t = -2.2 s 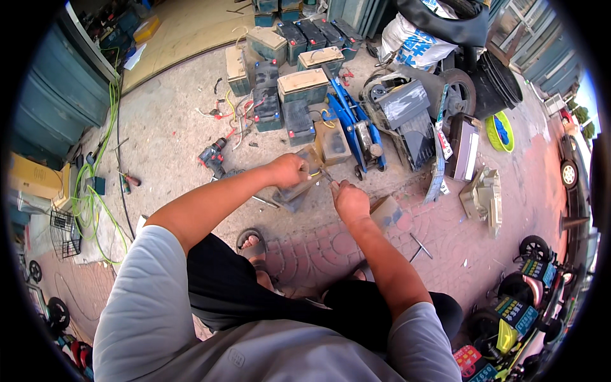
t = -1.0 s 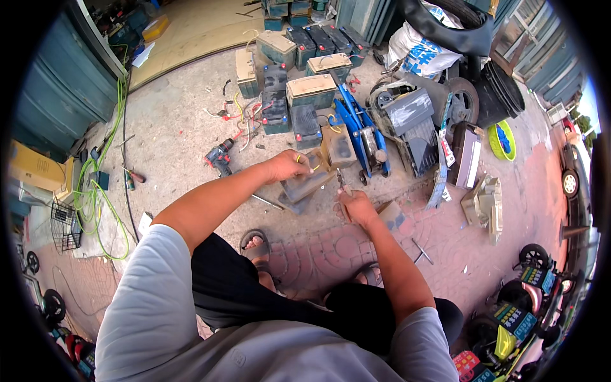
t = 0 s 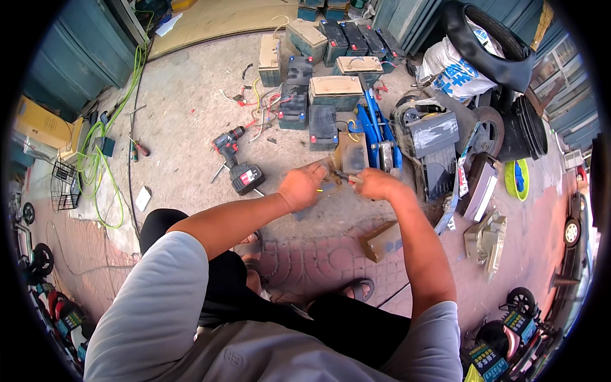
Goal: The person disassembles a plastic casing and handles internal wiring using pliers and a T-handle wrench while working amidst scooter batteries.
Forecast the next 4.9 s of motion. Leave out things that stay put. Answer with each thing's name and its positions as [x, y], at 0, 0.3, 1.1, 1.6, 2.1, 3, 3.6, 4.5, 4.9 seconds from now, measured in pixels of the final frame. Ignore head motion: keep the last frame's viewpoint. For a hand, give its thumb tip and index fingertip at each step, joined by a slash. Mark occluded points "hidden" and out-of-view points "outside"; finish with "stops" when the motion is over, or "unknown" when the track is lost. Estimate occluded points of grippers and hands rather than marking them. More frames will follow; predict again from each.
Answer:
red-handled pliers: [348, 178] [351, 178] [351, 186] [352, 177] [347, 175] [351, 171] [353, 172] [369, 172] [357, 161]
left hand: [316, 187]/[321, 176] [318, 192]/[323, 182] [319, 194]/[323, 184] [319, 194]/[323, 184] [320, 194]/[324, 184] [325, 194]/[328, 183] [328, 194]/[330, 177] [331, 189]/[328, 176] [326, 177]/[323, 170]
right hand: [356, 188]/[361, 185] [356, 189]/[358, 190] [350, 187]/[354, 199] [349, 184]/[364, 192] [354, 182]/[361, 178] [361, 177]/[366, 179] [360, 179]/[366, 178] [357, 174]/[362, 178] [342, 170]/[349, 184]

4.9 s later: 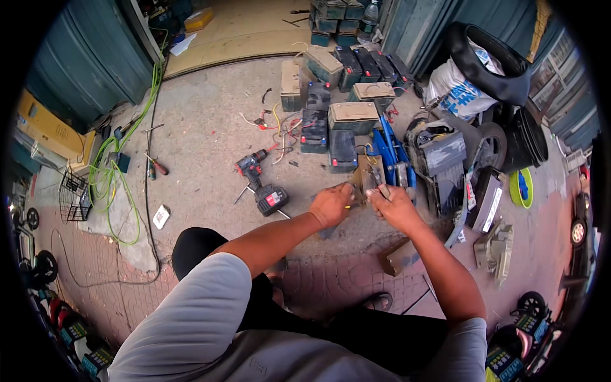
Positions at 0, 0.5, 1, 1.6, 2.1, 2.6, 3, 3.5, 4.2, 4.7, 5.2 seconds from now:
red-handled pliers: [380, 185] [390, 226] [379, 235] [369, 237] [380, 234] [362, 257] [355, 266] stops
T-handle wrench: [417, 300] [417, 300] [417, 300] [417, 300] [417, 300] [417, 300] [416, 305] [412, 303] [535, 251] [377, 239] [392, 228]
dusty gray-brown battery: [338, 202] [341, 209] [341, 209] [341, 209] [349, 204] [351, 205] [352, 209] [348, 204] stops
short yellow wire: [347, 206] [378, 209] [361, 211] [304, 135] [299, 145] stops
left hand: [352, 200]/[349, 193] [391, 215]/[396, 213] [373, 212]/[376, 213] [318, 150]/[299, 122] [337, 226]/[330, 187] [340, 223]/[333, 186] [335, 220]/[332, 177] [334, 221]/[329, 179] [342, 224]/[335, 182] stops
right hand: [369, 193]/[375, 205] [387, 233]/[386, 248] [380, 242]/[391, 259] [371, 249]/[367, 252] [381, 243]/[381, 246] [373, 262]/[374, 256] [421, 296]/[423, 297] [387, 322]/[390, 324] [529, 271]/[528, 259] [360, 276]/[357, 269] [376, 270]/[375, 259]

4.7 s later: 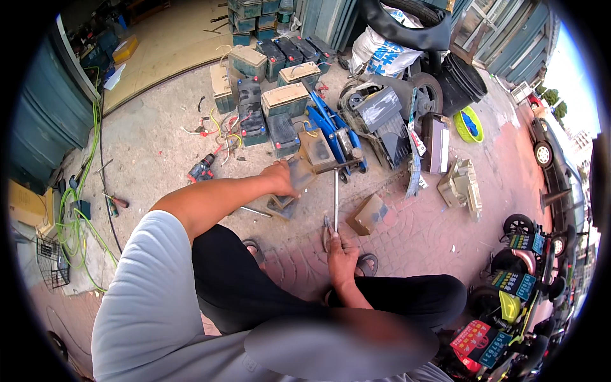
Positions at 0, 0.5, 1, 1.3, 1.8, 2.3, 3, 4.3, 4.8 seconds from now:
T-handle wrench: [336, 201] [346, 185] [335, 194] [335, 190] [341, 181] [334, 186] [325, 179] [427, 148] [439, 151]
dusty gray-brown battery: [297, 177] [297, 174] [297, 177] [297, 177] [298, 177] [300, 176] [301, 179] [285, 172] [266, 167]
left hand: [298, 198]/[281, 163] [296, 196]/[280, 163] [295, 197]/[279, 165] [296, 197]/[280, 166] [296, 197]/[280, 164] [297, 199]/[282, 167] [297, 200]/[281, 170] [288, 176]/[269, 169] [271, 178]/[248, 162]
right hand: [333, 237]/[327, 233] [344, 224]/[339, 215] [337, 228]/[332, 224] [342, 225]/[340, 219] [344, 223]/[341, 217] [344, 220]/[343, 214] [341, 214]/[343, 205] [436, 183]/[428, 177] [447, 182]/[438, 179]

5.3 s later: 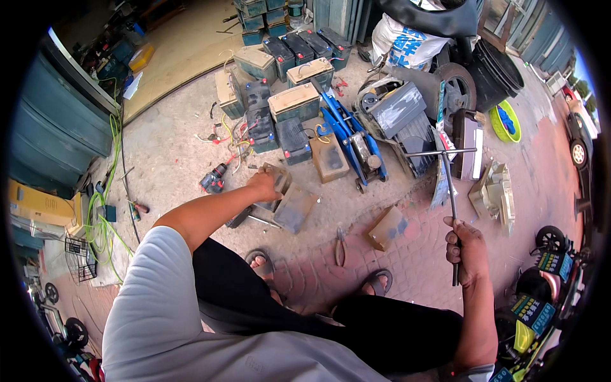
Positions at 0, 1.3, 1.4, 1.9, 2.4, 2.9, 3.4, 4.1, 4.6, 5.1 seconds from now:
red-handled pliers: [340, 248] [341, 241] [342, 241] [346, 243] [350, 210] [331, 195] [291, 226] [294, 216] [293, 213] [291, 203]
T-handle wrench: [453, 205] [420, 266] stops
dusty brown battery: [329, 159] [330, 158] [330, 158] [339, 173] [293, 212] [298, 210] [292, 209] stops
looped yellow wire: [322, 134] [322, 138] [323, 137] [329, 136] [275, 196] [283, 187] [259, 201] stops
left hand: [280, 199]/[266, 172] [320, 134]/[316, 133] [324, 131]/[323, 136] [347, 144]/[340, 157] [276, 178]/[277, 191] [283, 200]/[277, 193] [275, 188]/[278, 191] stops
right hand: [457, 224]/[448, 223] [332, 250]/[352, 239] [333, 250]/[351, 245] [335, 247]/[347, 249] [344, 212]/[341, 213] [332, 187]/[327, 182] [291, 221]/[289, 222] [292, 213]/[299, 217] [289, 212]/[293, 222] [286, 208]/[299, 215]

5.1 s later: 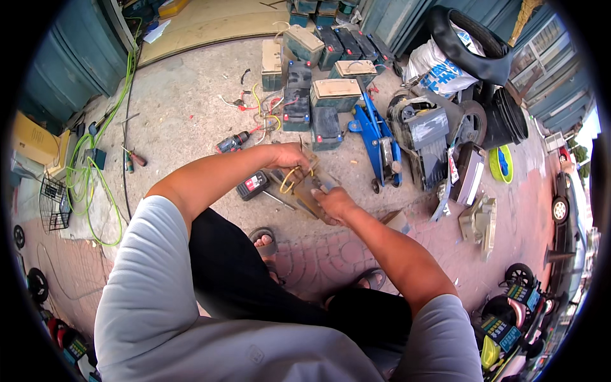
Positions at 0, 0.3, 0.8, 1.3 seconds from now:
red-handled pliers: [319, 186] [321, 186] [317, 207] [298, 212]
looped yellow wire: [289, 179] [286, 181] [297, 170] [299, 170]
right hand: [313, 190]/[320, 200] [325, 191]/[338, 193] [312, 199]/[305, 209] [298, 215]/[283, 215]

